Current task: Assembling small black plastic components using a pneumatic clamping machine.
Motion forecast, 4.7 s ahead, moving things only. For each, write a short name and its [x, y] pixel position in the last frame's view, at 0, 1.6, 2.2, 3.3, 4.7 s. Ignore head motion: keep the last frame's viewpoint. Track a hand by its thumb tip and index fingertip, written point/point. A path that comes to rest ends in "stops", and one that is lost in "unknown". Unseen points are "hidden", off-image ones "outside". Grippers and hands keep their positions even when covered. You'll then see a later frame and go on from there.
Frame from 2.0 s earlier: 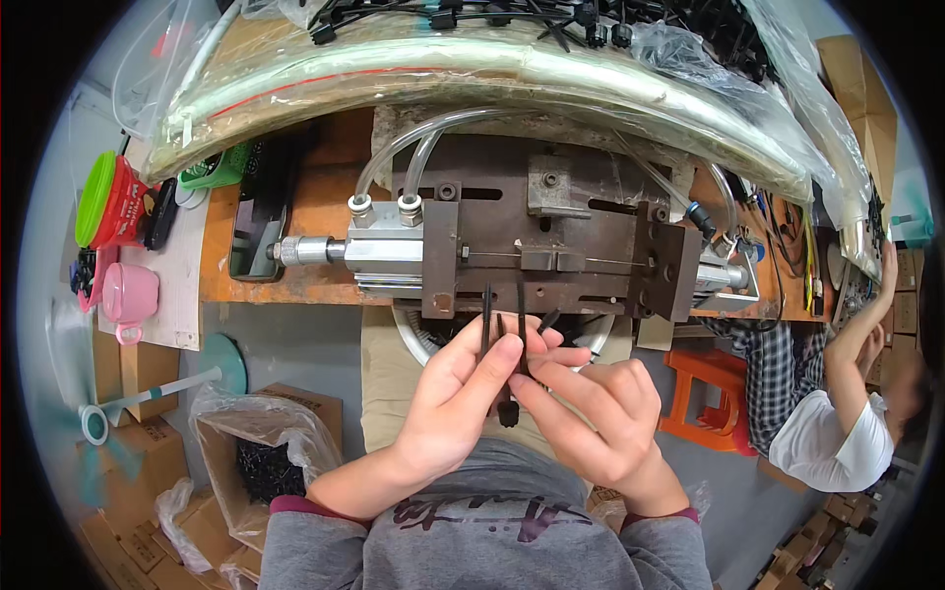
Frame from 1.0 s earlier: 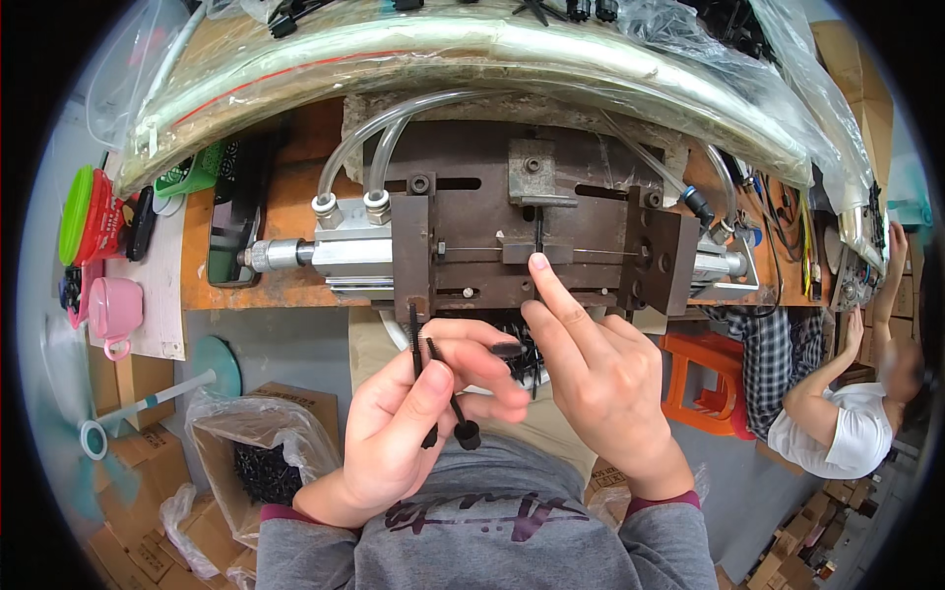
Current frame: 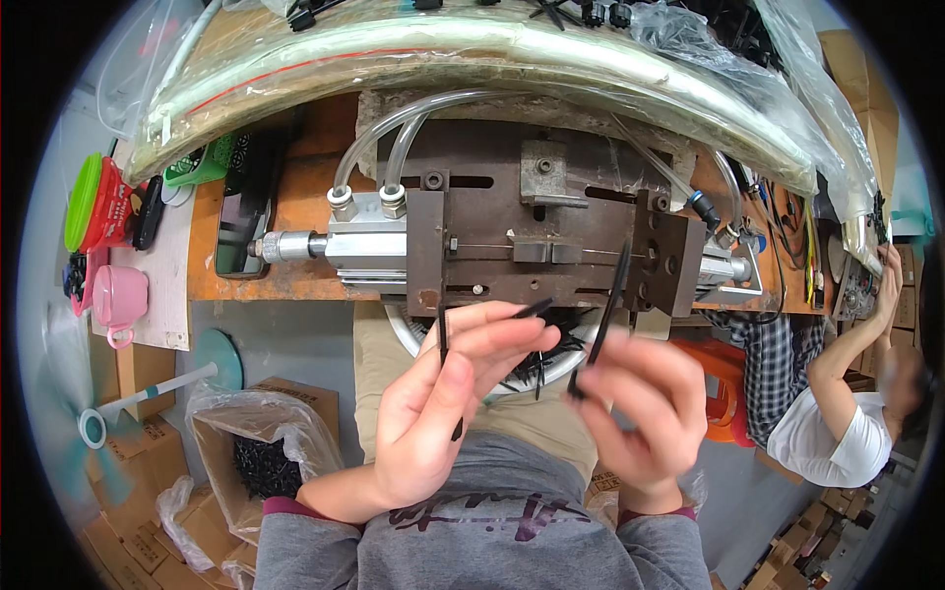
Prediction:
black plastic stem with cap: hidden [489, 386] [527, 396] [842, 218] [674, 331]
left hand: [452, 361]/[532, 323] [460, 395]/[471, 401] [527, 415]/[503, 392] [505, 482]/[507, 470] [187, 148]/[184, 138]
right hand: [578, 387]/[594, 368] [563, 345]/[556, 313] [541, 381]/[534, 354] [854, 254]/[838, 245] [712, 310]/[688, 314]

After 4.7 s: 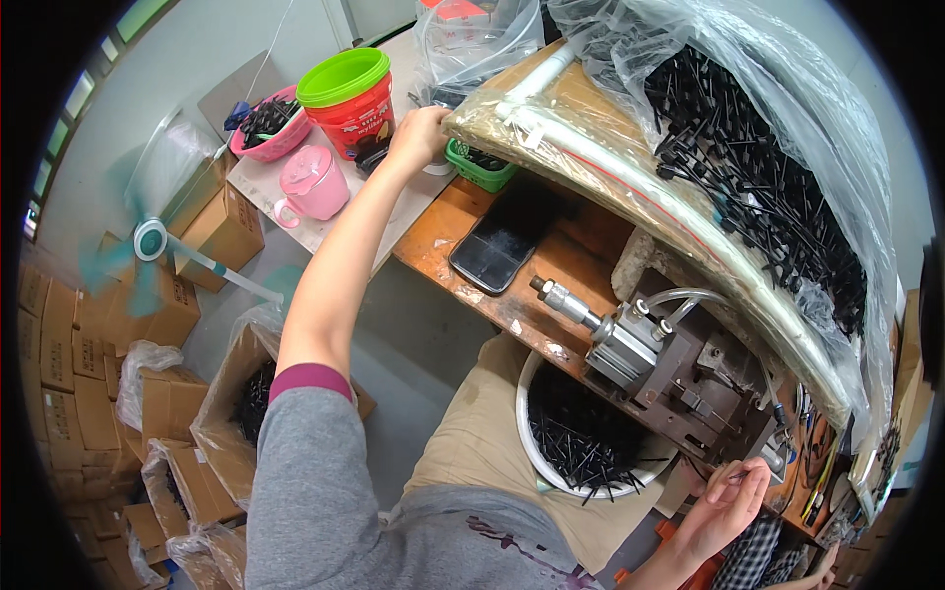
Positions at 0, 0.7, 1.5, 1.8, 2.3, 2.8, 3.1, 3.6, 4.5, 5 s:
black plastic stem with cap: [734, 476] [726, 474] [695, 491] [691, 484] [675, 483] [677, 483] [673, 461] [671, 480] [666, 480] [659, 485]
left hand: [452, 133]/[451, 122] [456, 119]/[454, 110] [413, 103]/[403, 112] [482, 160]/[476, 137] [484, 144]/[485, 119] [423, 147]/[422, 133] [458, 239]/[469, 176] [619, 520]/[646, 500] [610, 513]/[638, 496] [612, 515]/[638, 496]
right hand: [760, 470]/[746, 469] [751, 465]/[737, 463] [721, 486]/[709, 483] [714, 479]/[700, 479] [693, 481]/[685, 477] [693, 478]/[686, 473] [695, 457]/[690, 445] [721, 446]/[701, 447] [714, 454]/[695, 450] [701, 461]/[688, 453]

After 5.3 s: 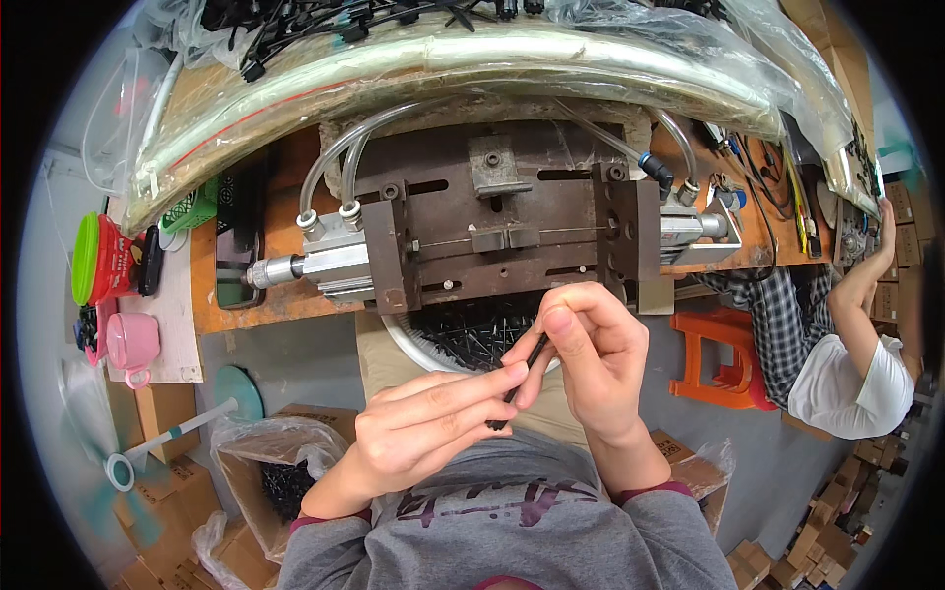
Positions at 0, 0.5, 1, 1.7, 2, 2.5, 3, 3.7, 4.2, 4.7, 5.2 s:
black plastic stem with cap: [521, 375] [506, 300] [510, 228] [512, 225] [508, 230] hidden hidden hidden hidden hidden hidden
bunch of black plastic stems: hidden hidden hidden outside outside outside outside [573, 175] [583, 287] [676, 264] [639, 301]
left hand: [503, 433]/[504, 400] [501, 393]/[497, 361] [518, 319]/[516, 294] [509, 315]/[512, 297] [519, 334]/[517, 312] [548, 421]/[562, 362] [566, 450]/[598, 353] [492, 291]/[507, 259] [521, 384]/[544, 361] [517, 329]/[516, 304] [516, 323]/[515, 294]
right hand: [556, 314]/[533, 318] [544, 215]/[544, 209] outside outside outside outside outside [571, 138]/[543, 145] [585, 263]/[558, 262] [678, 261]/[699, 246] [623, 314]/[634, 296]

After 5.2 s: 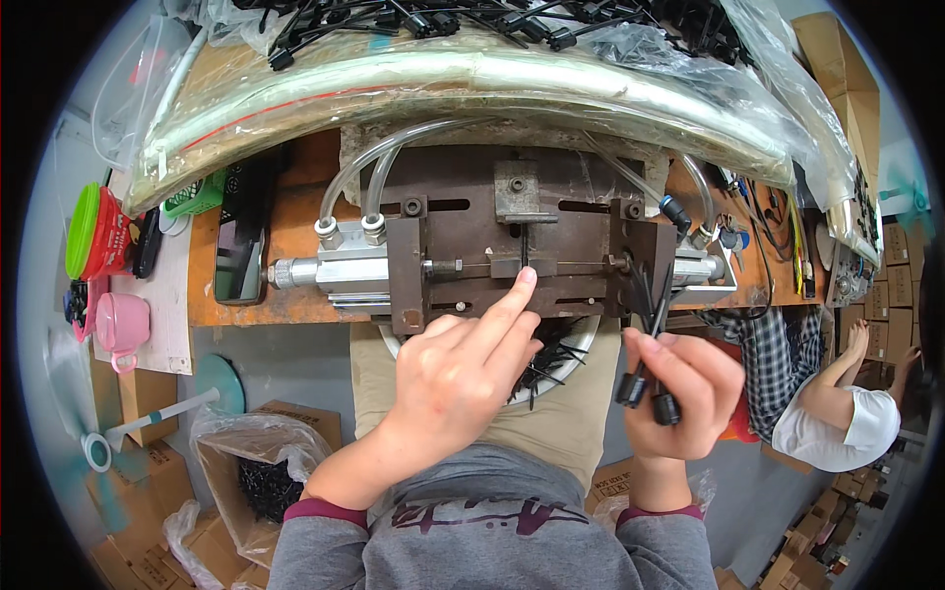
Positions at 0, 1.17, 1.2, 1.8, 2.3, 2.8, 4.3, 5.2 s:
bunch of black plastic stems: [648, 339] [606, 349] [606, 346] [634, 331] [615, 295] [652, 314] hidden hidden
black plastic stem with cap: hidden [565, 408] [563, 413] [525, 260] [523, 296] hidden hidden hidden
black plastic stem with cap: hidden hidden hidden hidden [549, 326] [525, 259] hidden hidden
left hand: [523, 349]/[526, 321] [568, 440]/[575, 387] [569, 447]/[577, 393] [514, 350]/[525, 323] [541, 399]/[540, 363] [516, 349]/[524, 322] [382, 324]/[358, 307] [368, 314]/[347, 282]
right hand: [629, 349]/[646, 336] [577, 376]/[588, 356] [575, 377]/[585, 355] [598, 350]/[619, 345] [564, 348]/[577, 327] [575, 364]/[626, 327] [524, 396]/[517, 362] [458, 328]/[466, 287]

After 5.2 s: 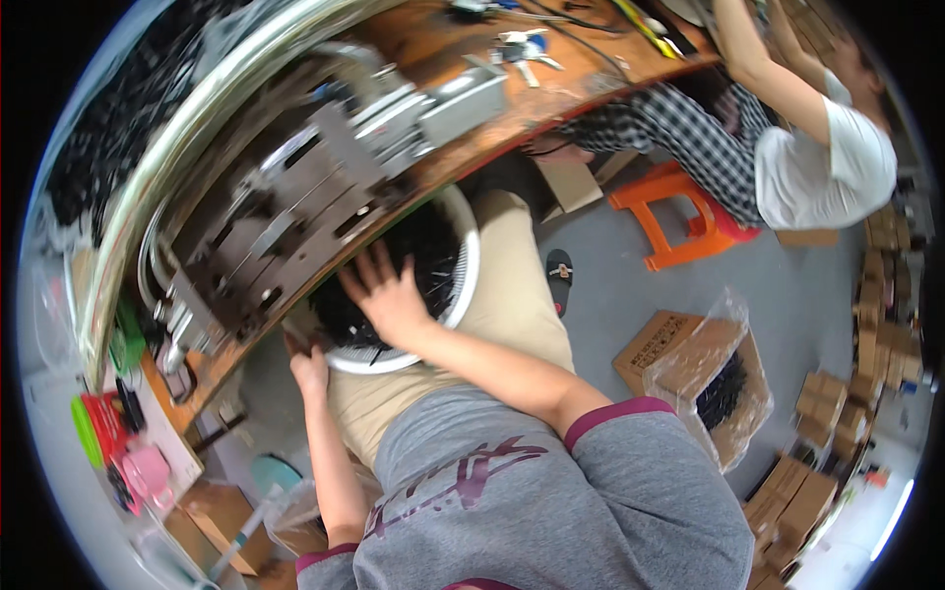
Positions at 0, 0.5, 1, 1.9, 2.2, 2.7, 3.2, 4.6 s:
left hand: [312, 340]/[283, 328] [300, 337]/[276, 329] [301, 336]/[276, 326] [299, 337]/[272, 328] [306, 336]/[280, 325] [311, 341]/[287, 326] [330, 349]/[296, 343] [390, 376]/[317, 367]
right hand: [367, 304]/[347, 269] [344, 343]/[331, 323] [343, 355]/[330, 339] [349, 360]/[340, 346] [353, 358]/[344, 343] [364, 358]/[346, 344] [323, 294]/[278, 291] outside

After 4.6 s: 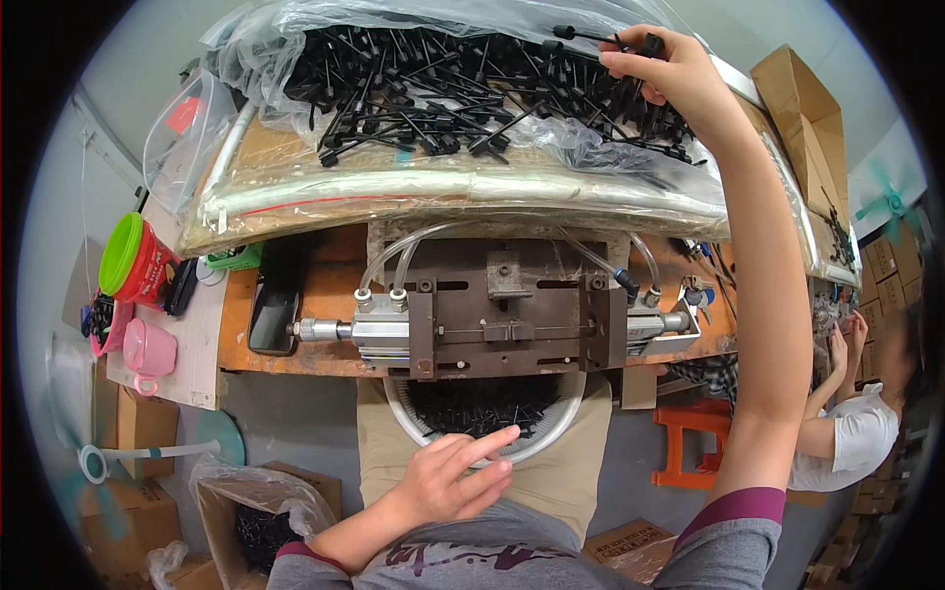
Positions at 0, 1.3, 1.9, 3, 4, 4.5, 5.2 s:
bunch of black plastic stems: [628, 47] [626, 377] [603, 417] [609, 394] [621, 378] [596, 425] [648, 371]
black plastic stem with cap: hidden [594, 344] [565, 395] [510, 338] hidden hidden hidden
black plastic stem with cap: hidden hidden hidden hidden hidden [563, 428] [504, 332]
left hand: [504, 477]/[511, 455] [510, 399]/[512, 376] [527, 416]/[531, 363] [516, 417]/[518, 388] [513, 399]/[510, 375] [538, 476]/[556, 417] [499, 410]/[506, 381]
right hand: [606, 62]/[607, 54] [641, 371]/[626, 366] [614, 410]/[598, 406] [636, 358]/[622, 363] [612, 402]/[628, 390] [608, 422]/[599, 409] [645, 381]/[661, 362]

